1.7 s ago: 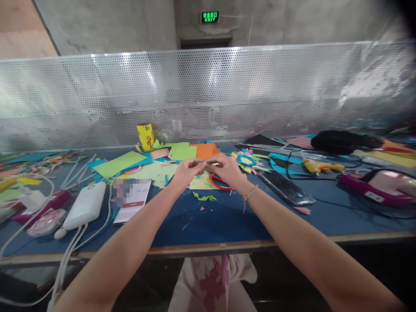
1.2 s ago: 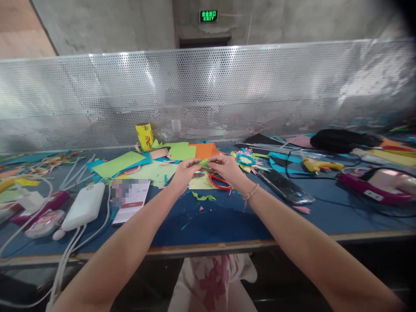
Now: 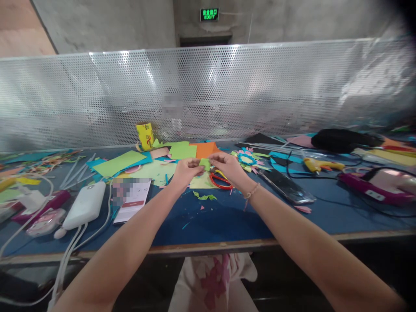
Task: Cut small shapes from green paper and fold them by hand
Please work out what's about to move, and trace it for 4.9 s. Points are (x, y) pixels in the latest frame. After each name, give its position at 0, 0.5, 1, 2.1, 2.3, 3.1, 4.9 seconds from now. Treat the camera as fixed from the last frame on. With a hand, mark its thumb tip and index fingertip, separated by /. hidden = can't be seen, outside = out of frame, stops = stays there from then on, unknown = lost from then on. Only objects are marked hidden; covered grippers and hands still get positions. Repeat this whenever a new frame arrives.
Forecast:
small green paper piece: (205, 164) (195, 158) (188, 152) (188, 153) (188, 153) (189, 153) (196, 160)
red-handled scissors: (216, 178) (215, 174) hidden (205, 171) (204, 171) (204, 171) hidden
left hand: (206, 166)/(201, 162) (198, 158)/(189, 164) (188, 152)/(184, 155) (189, 151)/(186, 156) (188, 152)/(186, 155) (189, 153)/(186, 155) (199, 164)/(196, 159)
right hand: (209, 160)/(207, 158) (217, 180)/(221, 176) unknown

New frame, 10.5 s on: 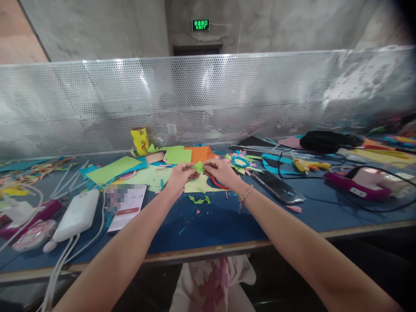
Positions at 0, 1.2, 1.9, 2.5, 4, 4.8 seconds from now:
small green paper piece: (198, 166) (190, 165) (185, 158) stops
red-handled scissors: (214, 180) (217, 176) (218, 168) (211, 171) stops
left hand: (199, 168)/(196, 166) (193, 166)/(192, 160) (186, 160)/(182, 158) (186, 159)/(183, 157) (185, 159)/(184, 159) (189, 160)/(187, 160)
right hand: (204, 167)/(201, 168) (222, 179)/(223, 176) (208, 168)/(212, 171) (204, 175)/(211, 180) (200, 176)/(214, 181) (203, 172)/(213, 183)

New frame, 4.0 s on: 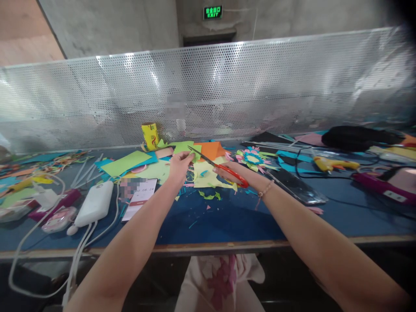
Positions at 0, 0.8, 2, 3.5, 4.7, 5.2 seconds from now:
left hand: (195, 154)/(194, 154) (199, 155)/(197, 156) (194, 154)/(188, 148) (197, 152)/(189, 153) (199, 153)/(192, 156) (194, 151)/(187, 150)
right hand: (211, 171)/(225, 177) (215, 168)/(224, 180) (215, 166)/(223, 173) (205, 168)/(211, 180) stops

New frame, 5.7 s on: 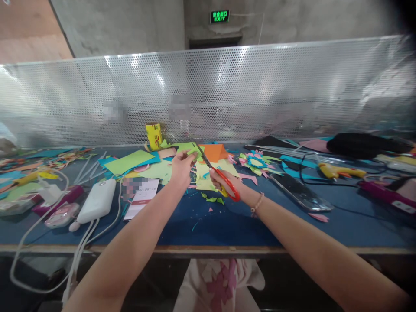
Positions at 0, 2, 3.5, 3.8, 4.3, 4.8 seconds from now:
small green paper piece: (197, 153) (200, 156) (212, 164) (208, 162) (202, 159) (198, 155)
red-handled scissors: (217, 173) (225, 176) (228, 180) (228, 180) (230, 176) (227, 169)
left hand: (199, 152)/(192, 151) (201, 159)/(198, 153) (215, 165)/(210, 164) (210, 163)/(204, 165) (206, 158)/(203, 158) (202, 155)/(196, 156)
right hand: (208, 170)/(215, 180) (227, 177)/(233, 178) (213, 168)/(215, 171) (223, 176)/(228, 174) (227, 174)/(232, 177) (218, 171)/(224, 173)

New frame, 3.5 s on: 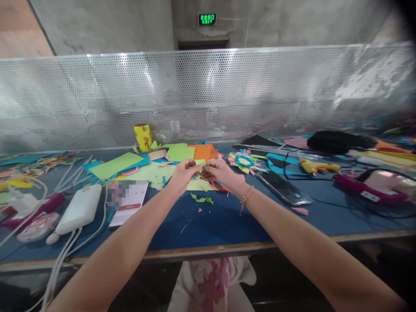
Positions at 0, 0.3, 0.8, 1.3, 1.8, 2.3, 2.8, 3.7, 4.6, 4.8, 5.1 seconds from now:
small green paper piece: (200, 165) (196, 163) (190, 160) (186, 156) (186, 155) (187, 155) (186, 157) (191, 158) (200, 166) (193, 164) (189, 161)
red-handled scissors: (215, 183) (215, 183) (218, 176) (213, 169) (210, 170) (210, 170) (210, 169) (216, 176) (218, 180) (217, 177) (217, 176)
left hand: (203, 165)/(198, 164) (198, 163)/(193, 166) (194, 159)/(192, 158) (190, 155)/(184, 156) (192, 155)/(188, 156) (191, 156)/(188, 156) (191, 156)/(186, 158) (191, 161)/(187, 156) (201, 165)/(198, 165) (196, 164)/(194, 161) (193, 163)/(190, 158)
right hand: (202, 168)/(204, 171) (212, 176)/(217, 173) (216, 174)/(221, 176) (207, 171)/(213, 173) (205, 171)/(211, 177) (205, 172)/(212, 174) (202, 178)/(213, 175) (217, 178)/(222, 175) (208, 164)/(208, 169) (217, 178)/(223, 174) (219, 179)/(223, 179)

